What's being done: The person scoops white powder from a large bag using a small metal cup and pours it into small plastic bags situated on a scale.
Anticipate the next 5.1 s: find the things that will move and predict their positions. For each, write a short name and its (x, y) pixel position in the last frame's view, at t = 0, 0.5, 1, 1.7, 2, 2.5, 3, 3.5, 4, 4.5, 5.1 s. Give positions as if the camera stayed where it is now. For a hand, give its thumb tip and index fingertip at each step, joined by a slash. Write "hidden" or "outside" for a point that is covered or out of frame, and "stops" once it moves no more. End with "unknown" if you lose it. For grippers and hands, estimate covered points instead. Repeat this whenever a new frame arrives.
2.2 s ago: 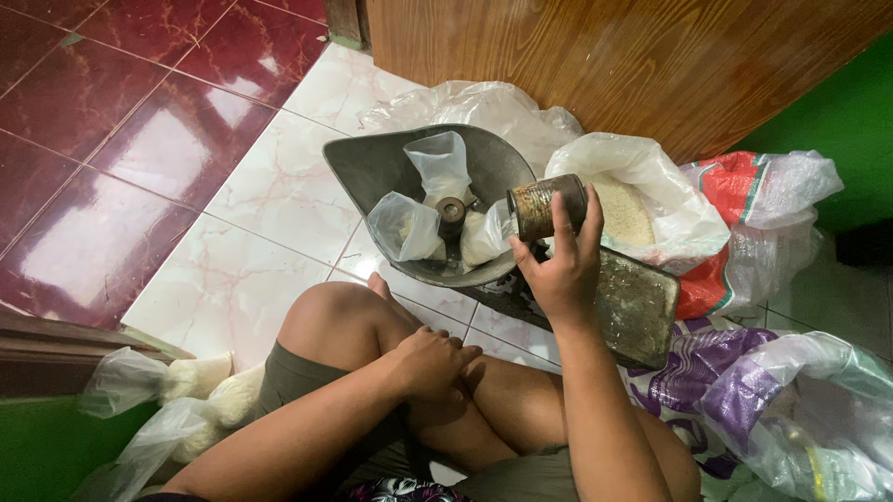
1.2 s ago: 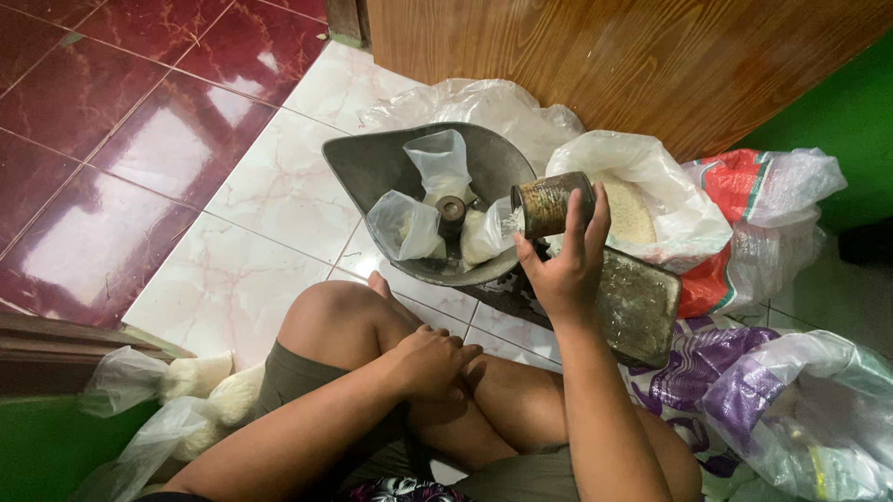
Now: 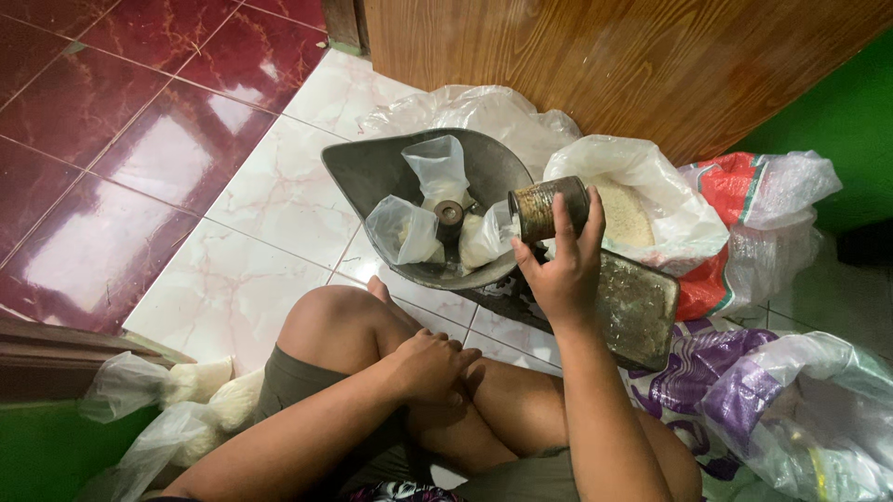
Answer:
small metal cup: (548, 208) (553, 208) (598, 245) (513, 384) (515, 382) (417, 167) (414, 110) (416, 128) (419, 131) stops
left hand: (459, 401)/(474, 356) (460, 402)/(476, 356) (466, 401)/(484, 356) (513, 419)/(516, 337) (507, 418)/(520, 336) (419, 209)/(397, 120) (411, 133)/(423, 78) (404, 136)/(433, 103) (412, 130)/(445, 96) (421, 135)/(447, 112) (417, 136)/(447, 112)
right hand: (516, 236)/(559, 192) (524, 234)/(590, 186) (642, 255)/(618, 212) (551, 375)/(500, 342) (553, 376)/(502, 333) (558, 355)/(506, 327) (533, 354)/(494, 325) (525, 352)/(492, 322) (520, 353)/(496, 316) (513, 354)/(496, 316) (507, 359)/(494, 319)

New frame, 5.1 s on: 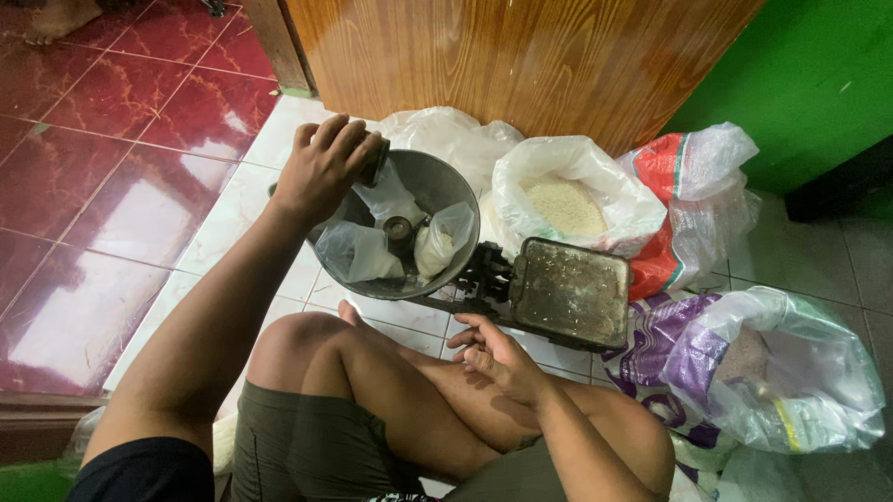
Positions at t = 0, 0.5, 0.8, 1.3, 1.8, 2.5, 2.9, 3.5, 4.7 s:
small metal cup: (363, 158) (359, 157) (360, 157) (364, 159) (363, 158) (351, 146) (301, 188) (321, 242) (445, 374)
left hand: (356, 161)/(378, 135) (352, 162)/(374, 136) (352, 161)/(376, 132) (357, 162)/(379, 136) (355, 161)/(378, 132) (340, 171)/(341, 100) (316, 220)/(260, 140) (317, 258)/(341, 220) (437, 395)/(460, 343)
right hand: (468, 356)/(457, 321) (467, 356)/(456, 322) (465, 356)/(456, 321) (465, 358)/(456, 321) (461, 357)/(455, 320) (458, 359)/(456, 321) (455, 364)/(454, 323) (452, 368)/(455, 324) (493, 354)/(451, 331)

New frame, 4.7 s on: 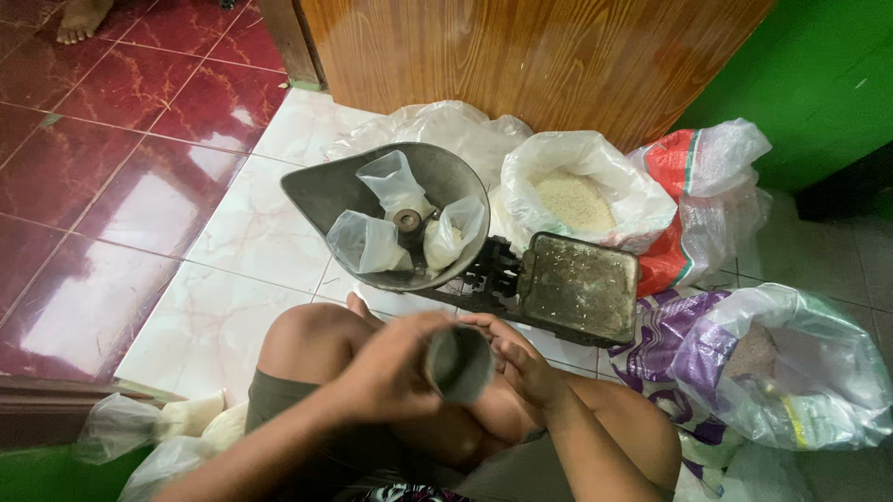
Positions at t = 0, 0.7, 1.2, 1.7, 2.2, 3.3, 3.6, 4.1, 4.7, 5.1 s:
small metal cup: (455, 363) (543, 317) (602, 195) (579, 197) (602, 181) (495, 192) (494, 192) (492, 192) (489, 191) (484, 189)
left hand: (447, 384)/(470, 332) (449, 383)/(467, 331) (442, 387)/(454, 339) (441, 408)/(454, 353) (442, 409)/(453, 355) (446, 398)/(455, 351) (444, 403)/(455, 355) stops
right hand: (503, 345)/(460, 322) (571, 311)/(545, 280) (597, 195)/(626, 181) (565, 199)/(595, 180) (620, 175)/(622, 178) (489, 216)/(518, 177) (484, 219)/(514, 180) (480, 222)/(509, 182) (475, 228)/(499, 187) (475, 226)/(493, 198)

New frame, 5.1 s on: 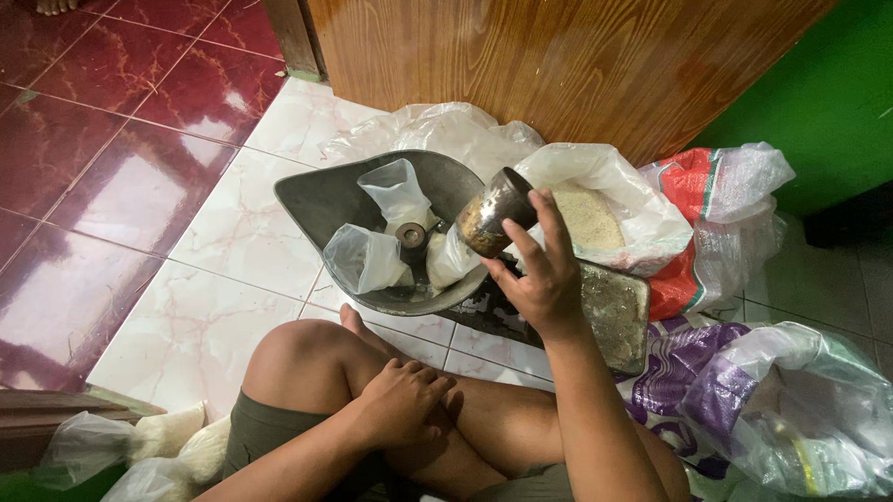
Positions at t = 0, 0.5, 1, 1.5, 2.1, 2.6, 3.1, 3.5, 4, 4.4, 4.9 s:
small metal cup: (497, 213) (598, 197) (581, 220) (626, 188) (495, 393) (463, 408) (451, 404) (411, 383) (354, 157) (365, 151) (367, 152)
left hand: (438, 431)/(449, 383) (439, 435)/(450, 390) (438, 446)/(452, 396) (434, 443)/(450, 395) (475, 448)/(474, 352) (464, 442)/(469, 370) (460, 460)/(448, 363) (437, 431)/(400, 334) (352, 196)/(327, 119) (351, 176)/(363, 123) (353, 171)/(374, 126)
right hand: (484, 251)/(508, 226) (587, 198)/(619, 185) (568, 227)/(600, 202) (648, 185)/(646, 188) (517, 369)/(497, 360) (520, 339)/(491, 339) (517, 328)/(497, 329) (511, 327)/(495, 327) (504, 325)/(493, 324) (498, 329)/(489, 325) (496, 330)/(489, 325)

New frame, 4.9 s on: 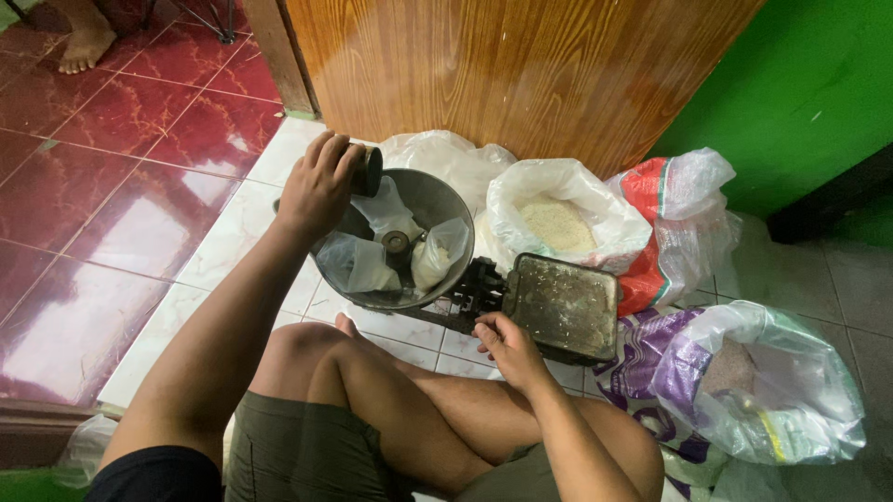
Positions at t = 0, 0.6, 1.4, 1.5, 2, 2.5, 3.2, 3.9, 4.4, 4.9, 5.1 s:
small metal cup: (356, 170) (365, 176) (392, 173) (428, 233) (496, 328) (495, 319) (489, 321) stops
left hand: (345, 188)/(361, 147) (360, 183)/(380, 161) (387, 214)/(376, 145) (423, 266)/(412, 199) (480, 337)/(478, 262) (365, 194)/(368, 189) (378, 183)/(387, 183) (399, 221)/(395, 218) (367, 225)/(364, 209) (339, 308)/(344, 287) (338, 303)/(351, 272)
right hand: (480, 326)/(475, 324) (479, 325)/(475, 324) (483, 327)/(477, 320) (494, 328)/(481, 315) (535, 333)/(512, 306) (534, 322)/(507, 296) (527, 322)/(499, 300) (523, 324)/(496, 305) stops

